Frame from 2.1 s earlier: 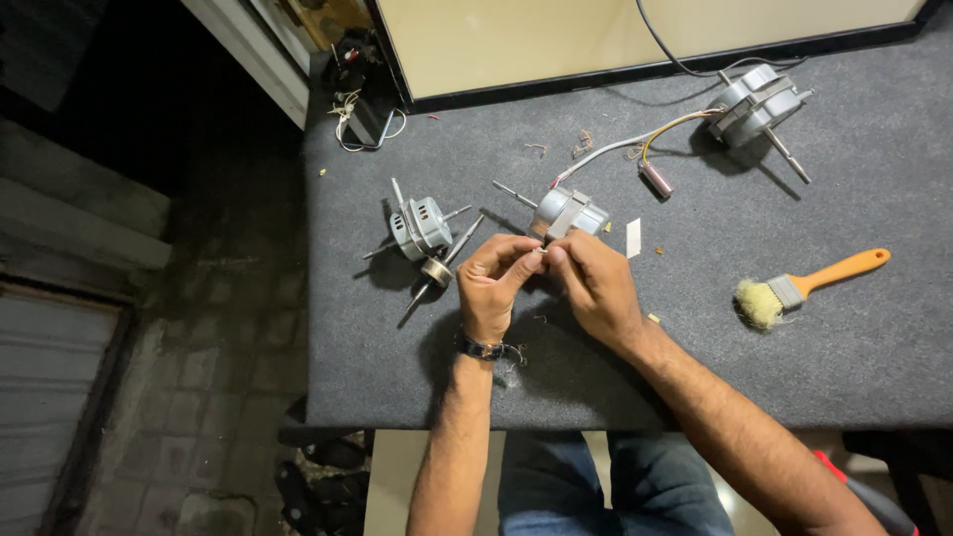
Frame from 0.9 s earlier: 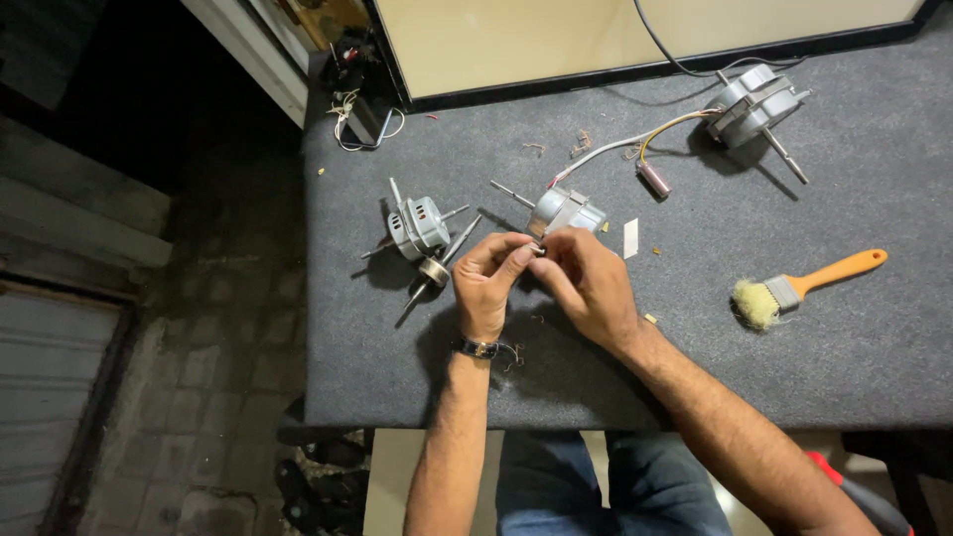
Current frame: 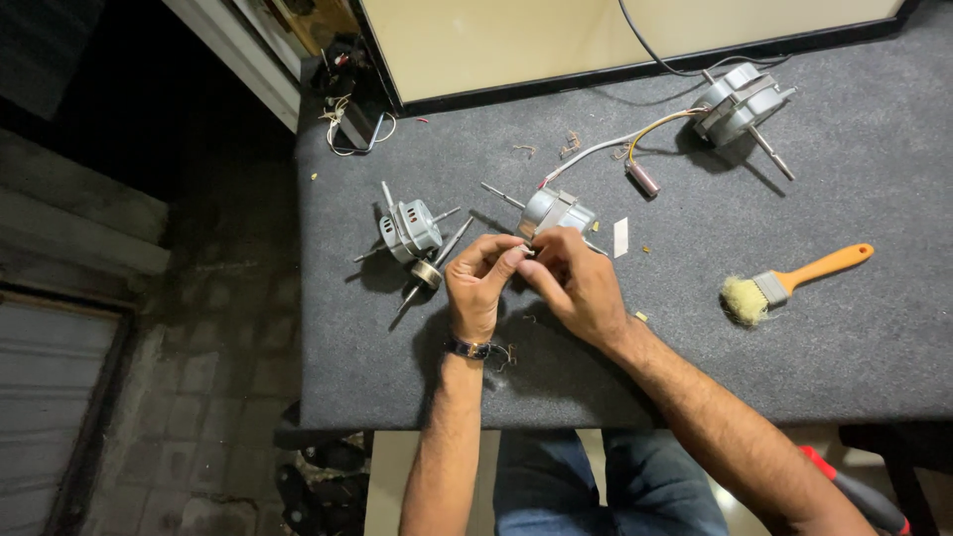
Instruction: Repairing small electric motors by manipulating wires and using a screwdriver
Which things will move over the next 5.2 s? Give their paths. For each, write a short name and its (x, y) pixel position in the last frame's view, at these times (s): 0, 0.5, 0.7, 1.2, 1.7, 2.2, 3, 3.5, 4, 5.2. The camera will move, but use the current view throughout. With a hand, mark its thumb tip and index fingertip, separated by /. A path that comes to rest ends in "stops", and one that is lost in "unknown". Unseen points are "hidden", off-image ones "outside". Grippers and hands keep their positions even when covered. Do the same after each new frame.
small silver motor: (557, 216) (557, 216) (557, 216) (557, 216) (560, 225) (491, 153) (432, 164) stops
long screwdriver with red and black handle: (844, 485) (844, 485) (844, 485) (844, 485) (844, 485) (844, 485) (844, 485) (844, 485) (770, 440) outside
white paper strip: (621, 237) (621, 237) (621, 237) (621, 237) (621, 237) (621, 237) (621, 237) (621, 237) (621, 237) (631, 268)
small metal screw: (529, 250) (527, 252) (528, 251) (533, 251) hidden hidden (590, 278) stops
left hand: (519, 248)/(519, 240) (523, 252)/(522, 243) (522, 252)/(521, 242) (523, 251)/(516, 235) (581, 268)/(518, 188) (529, 182)/(473, 164) (452, 184)/(422, 162) (636, 307)/(635, 278) (645, 316)/(644, 285) (638, 285)/(626, 280)
right hand: (523, 264)/(534, 246) (531, 255)/(527, 254) (533, 259)/(531, 258) (547, 254)/(537, 257) (612, 197)/(614, 191) (612, 200)/(612, 197) (592, 205)/(586, 192) (664, 181)/(636, 186) (777, 464)/(800, 439) (943, 330)/(944, 347)

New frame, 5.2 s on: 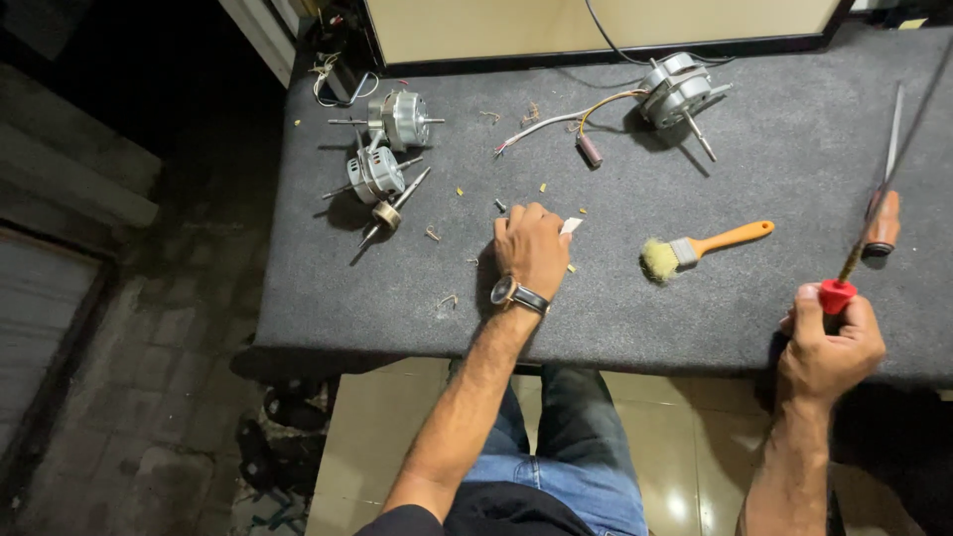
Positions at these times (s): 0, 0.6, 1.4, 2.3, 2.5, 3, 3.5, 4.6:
large silver motor with wires and capacitor: (676, 91) (676, 91) (676, 91) (681, 84) (636, 80) (521, 182) (517, 228) (508, 223)
long screwdriver with red and black handle: (862, 241) (879, 247) (864, 275) (902, 194) (899, 198) (888, 183) (879, 182) (873, 191)
white paper strip: (572, 226) (608, 223) (661, 217) stops
left hand: (571, 236)/(561, 230) (645, 212)/(632, 179) (450, 163)/(430, 144) (674, 108)/(671, 68) (649, 112)/(628, 46) (521, 216)/(488, 171) (471, 221)/(487, 181) (487, 190)/(502, 208)
right hand: (811, 287)/(811, 302) (818, 286)/(819, 300) (817, 286)/(815, 298) (827, 298)/(826, 304) (822, 295)/(819, 306) (815, 291)/(821, 301) (804, 295)/(811, 303) (800, 295)/(809, 303)

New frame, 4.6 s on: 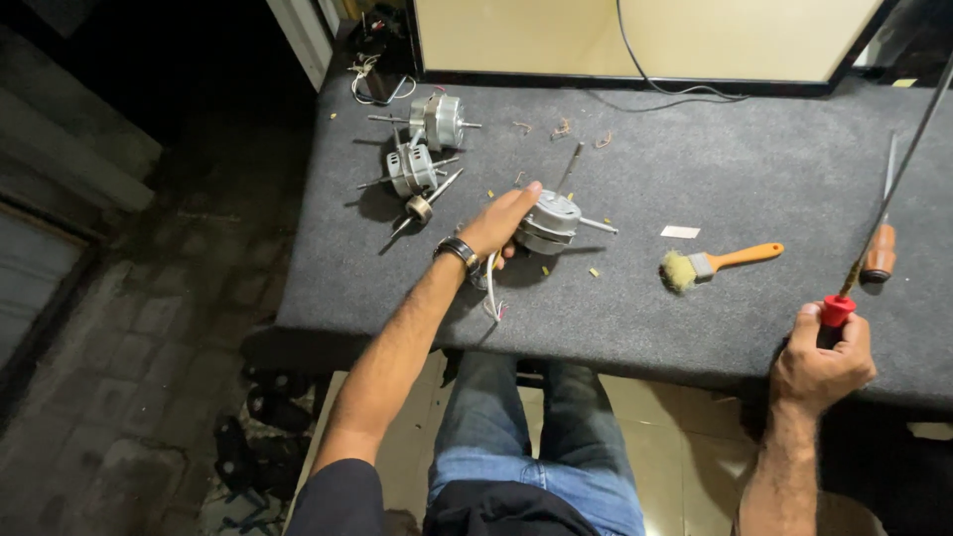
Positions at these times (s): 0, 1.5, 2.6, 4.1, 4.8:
large silver motor with wires and capacitor: (546, 222) (547, 197) stops
long screwdriver with red and black handle: (879, 220) (805, 270) (630, 381) (689, 371) (689, 353)
left hand: (536, 186)/(540, 208) (547, 208)/(533, 171) (524, 199)/(535, 182) stops
right hand: (814, 309)/(821, 317) (778, 353)/(806, 318) (662, 477)/(667, 432) (771, 483)/(802, 449) (795, 454)/(813, 434)

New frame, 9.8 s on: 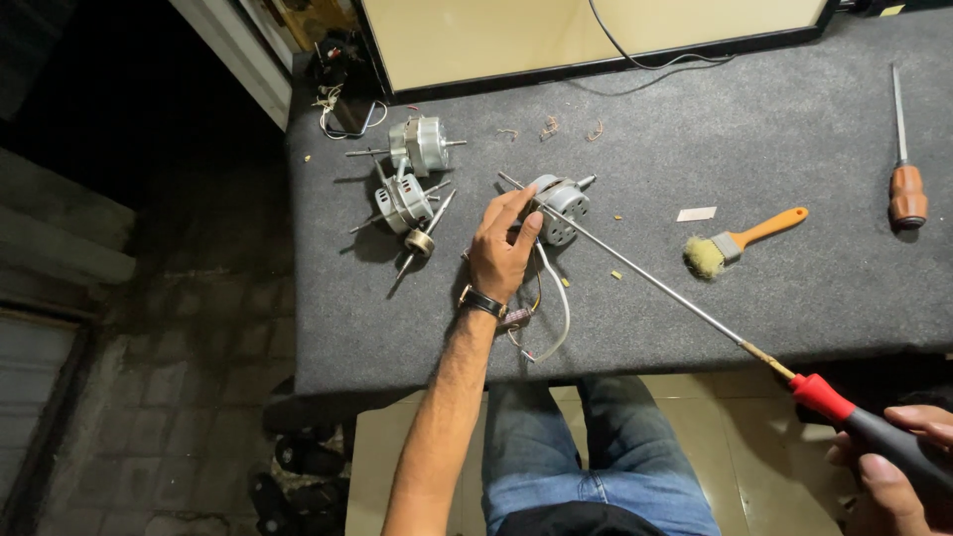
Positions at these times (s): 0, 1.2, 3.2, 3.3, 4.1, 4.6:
long screwdriver with red and black handle: (748, 347) (747, 344) hidden (792, 355) (732, 364) (719, 363)
left hand: (538, 217)/(530, 186) (529, 215)/(522, 186) (539, 212)/(539, 200) (538, 212)/(539, 204) (526, 276)/(530, 247) (540, 262)/(528, 253)

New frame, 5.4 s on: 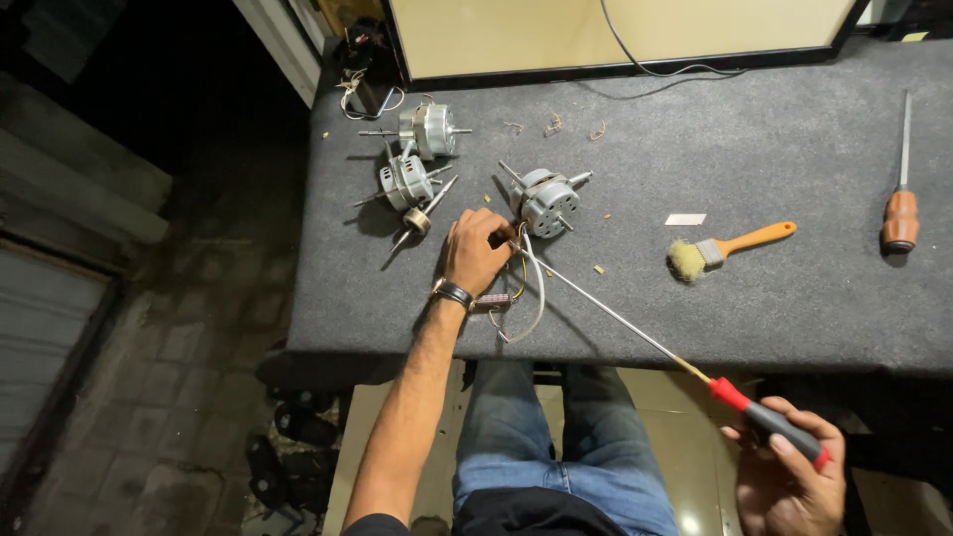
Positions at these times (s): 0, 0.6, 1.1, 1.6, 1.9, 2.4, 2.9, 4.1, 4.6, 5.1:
large silver motor with wires and capacitor: (545, 203) (545, 203) (545, 203) (545, 203) (545, 203) (555, 201) (594, 178) (594, 196) (602, 191) (600, 189)
long screwdriver with red and black handle: (677, 359) (685, 360) (708, 371) (688, 363) (738, 388) (762, 396) (794, 408) (718, 366) (694, 388) (709, 382)
left hand: (512, 241)/(510, 241) (522, 267)/(516, 238) (514, 245)/(514, 242) (512, 246)/(512, 237) (504, 230)/(508, 220) (563, 240)/(532, 196) (606, 210)/(580, 156) (600, 214)/(589, 151) (603, 218)/(592, 158) (591, 216)/(582, 181)
right hand: (778, 446)/(797, 422) (779, 444)/(798, 421) (805, 454)/(825, 430) (780, 441)/(795, 415) (851, 482)/(865, 458) (879, 499)/(895, 478) (927, 528)/(938, 506) (760, 513)/(771, 442) (744, 512)/(742, 446) (771, 511)/(763, 443)

